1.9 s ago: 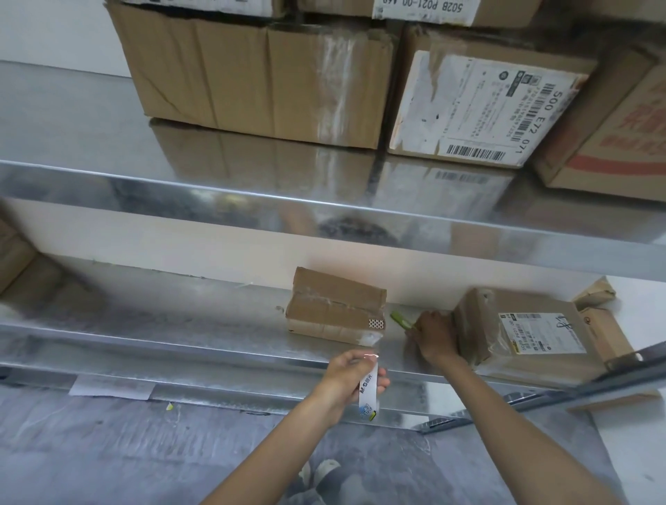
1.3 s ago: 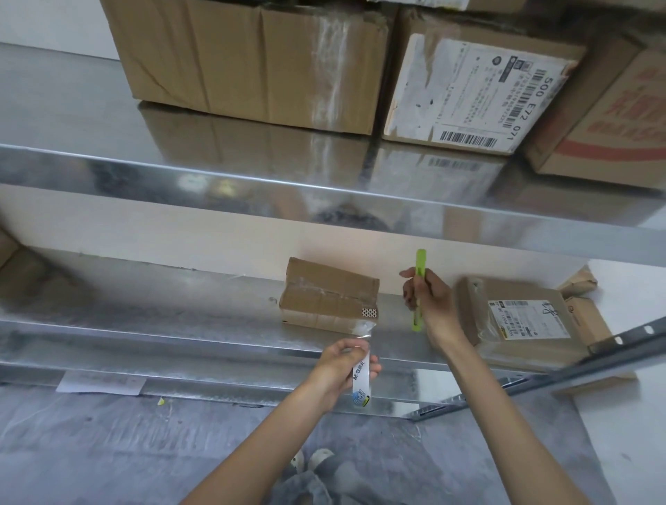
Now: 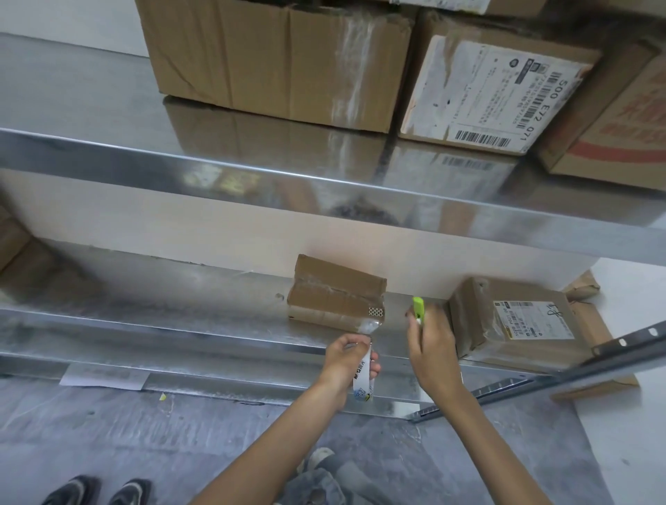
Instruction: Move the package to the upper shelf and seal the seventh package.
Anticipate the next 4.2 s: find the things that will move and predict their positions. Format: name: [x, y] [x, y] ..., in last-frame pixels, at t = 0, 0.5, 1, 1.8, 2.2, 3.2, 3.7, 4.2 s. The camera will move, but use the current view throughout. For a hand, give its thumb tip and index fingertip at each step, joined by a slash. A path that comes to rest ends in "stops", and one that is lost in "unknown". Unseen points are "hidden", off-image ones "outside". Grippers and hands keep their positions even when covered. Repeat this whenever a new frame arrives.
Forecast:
green utility knife: [419, 311] [380, 309] [386, 309] [406, 314] [413, 308] stops
roll of clear tape: [362, 371] [355, 362] [350, 368] [359, 371] [384, 323] [375, 264] [374, 271] [381, 283]
left hand: [368, 343]/[370, 343] [364, 337]/[364, 338] [363, 344]/[362, 344] [369, 346]/[372, 347] [395, 308]/[397, 304] [379, 269]/[380, 238] [372, 265]/[381, 254] [371, 274]/[381, 252]
right hand: [411, 315]/[410, 316] [373, 315]/[364, 286] [381, 315]/[376, 283] [414, 318]/[404, 302] [413, 275]/[398, 277] [390, 270]/[398, 257] [392, 275]/[402, 264] [387, 279]/[385, 264]

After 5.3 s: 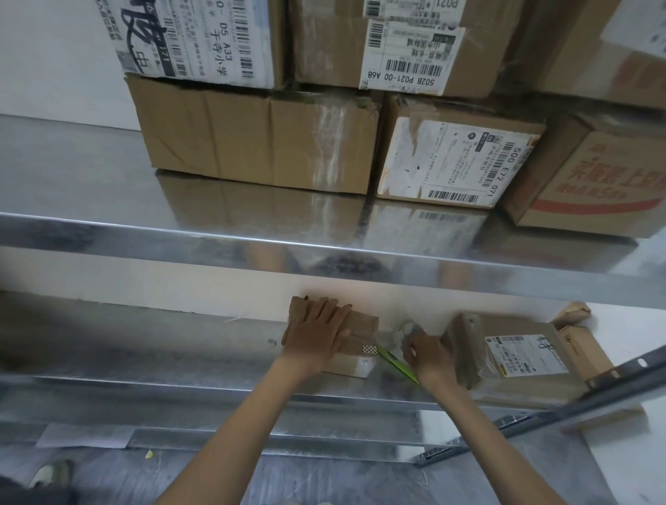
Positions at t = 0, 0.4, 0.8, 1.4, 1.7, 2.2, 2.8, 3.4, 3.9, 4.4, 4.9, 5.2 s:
small taped cardboard box: [331, 337] [331, 335] [331, 335] [332, 337] [333, 346] [325, 353] [326, 353] [327, 353] [331, 341] [328, 346] [323, 352] [318, 369]
left hand: [347, 327]/[346, 306] [346, 322]/[344, 301] [347, 322]/[344, 301] [349, 323]/[340, 299] [348, 343]/[341, 318] [330, 375]/[332, 312] [334, 383]/[333, 318] [354, 387]/[337, 317] [350, 358]/[342, 302] [325, 362]/[322, 318] [341, 346]/[326, 310] [336, 390]/[329, 342]
right hand: [407, 338]/[407, 346] [388, 345]/[401, 335] [359, 355]/[360, 317] [381, 390]/[375, 347] [378, 386]/[372, 329] [373, 421]/[359, 368] [373, 392]/[364, 359] [364, 342]/[364, 314] [367, 321]/[360, 317] [379, 391]/[363, 348] [350, 366]/[354, 316] [342, 430]/[356, 357]

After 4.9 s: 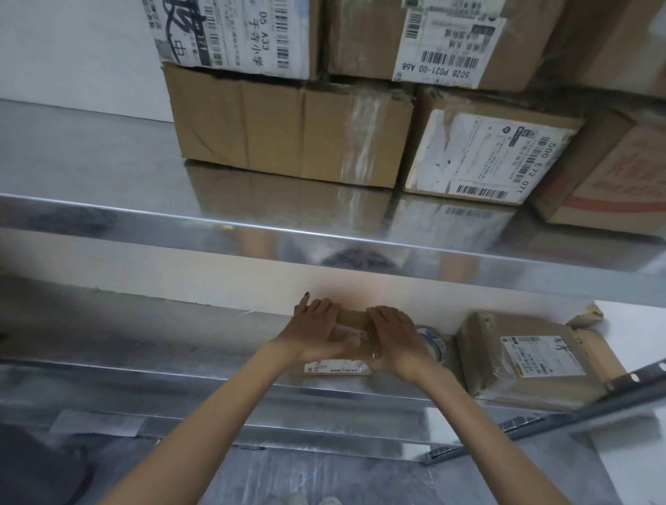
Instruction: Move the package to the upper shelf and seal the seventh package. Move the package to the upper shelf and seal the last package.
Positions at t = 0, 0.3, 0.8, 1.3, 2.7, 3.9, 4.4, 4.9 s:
small taped cardboard box: [339, 347] [334, 363] [330, 345] [336, 345] [618, 382] outside outside outside
left hand: [357, 342]/[342, 306] [351, 385]/[344, 338] [341, 379]/[343, 312] [344, 336]/[334, 298] [644, 452]/[605, 376] outside outside outside
right hand: [365, 362]/[369, 312] [357, 425]/[371, 353] [376, 402]/[364, 364] [369, 353]/[370, 322] outside outside outside outside

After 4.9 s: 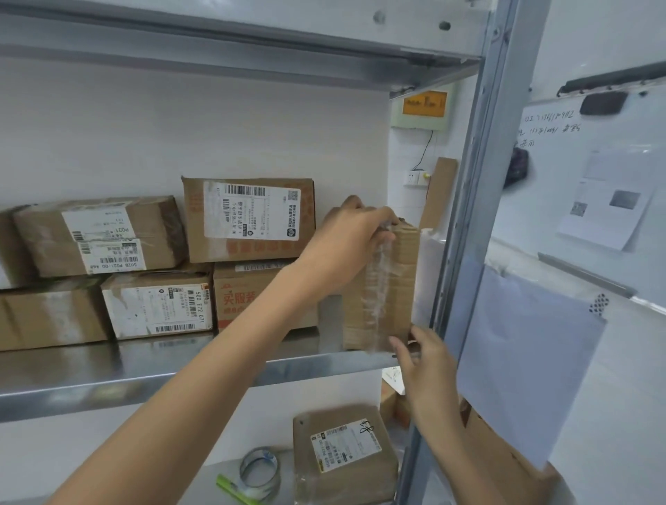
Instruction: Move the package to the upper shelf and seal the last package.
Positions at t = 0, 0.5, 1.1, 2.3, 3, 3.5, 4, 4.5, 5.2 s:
roll of clear tape: [260, 473] [260, 473] [260, 473] [260, 473] [260, 473] [260, 473] [260, 473] [257, 471] [163, 432]
small taped cardboard box: [380, 286] [355, 273] [355, 273] [355, 273] [355, 273] [355, 273] hidden hidden hidden
cardboard box with scribbled white label: [344, 456] [344, 456] [344, 456] [342, 456] [324, 430] [178, 451] [134, 492] stops
left hand: [389, 230]/[390, 222] [364, 222]/[358, 219] [362, 244]/[364, 198] [299, 474]/[296, 470] [270, 448]/[279, 432] [111, 456]/[117, 448] outside/[71, 491] outside/[82, 483] [149, 442]/[151, 422]
right hand: [389, 338]/[394, 328] [371, 310]/[372, 307] [369, 320]/[383, 298] [368, 440]/[367, 416] [356, 415]/[365, 404] [223, 432]/[230, 422] [173, 486]/[177, 462] outside/[259, 490] [163, 443]/[162, 442]

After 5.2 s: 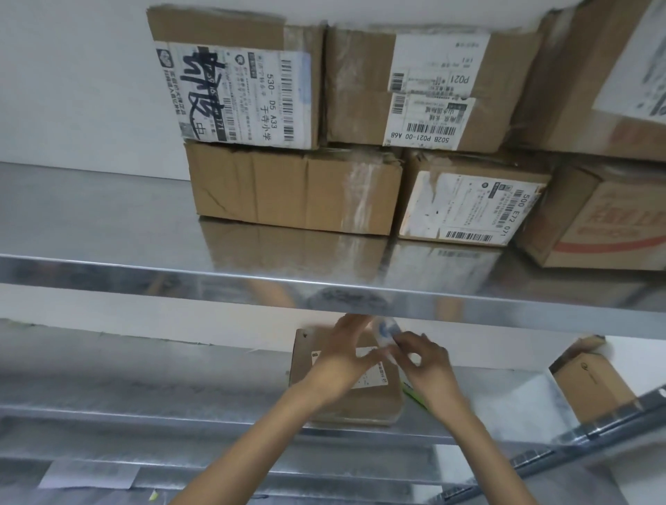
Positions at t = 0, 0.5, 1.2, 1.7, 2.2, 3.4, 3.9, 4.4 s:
roll of clear tape: [386, 335] [359, 333] [326, 355] [304, 410] [300, 429] [311, 447] [316, 451] [316, 453]
left hand: [388, 345]/[384, 325] [344, 315]/[343, 324] [305, 299]/[305, 301] unknown
right hand: [389, 346]/[386, 345] [350, 311]/[348, 334] [335, 321]/[317, 363] [304, 382]/[284, 430] [297, 390]/[279, 435] [303, 404]/[291, 446] [304, 408]/[295, 452] [306, 409]/[295, 450]

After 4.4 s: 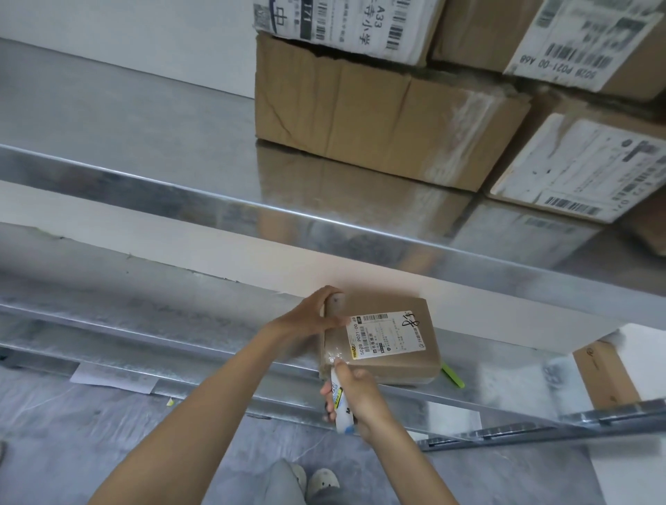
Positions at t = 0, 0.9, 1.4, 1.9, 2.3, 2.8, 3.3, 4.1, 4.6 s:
roll of clear tape: [342, 400] [347, 408] [345, 409] [347, 419] [348, 412] [345, 374] [338, 410] [341, 390] [345, 386]
left hand: [347, 319]/[344, 298] [338, 305]/[339, 294] [354, 369]/[355, 309] [354, 381]/[354, 310] [357, 368]/[350, 313] [355, 309]/[356, 311] [356, 298]/[359, 298] [348, 291]/[342, 297] [355, 322]/[354, 273]
right hand: [336, 358]/[325, 396] [339, 366]/[330, 402] [341, 399]/[326, 421] [340, 412]/[330, 434] [341, 403]/[329, 425] [341, 369]/[325, 388] [336, 375]/[316, 419] [336, 356]/[325, 392] [337, 352]/[330, 383]

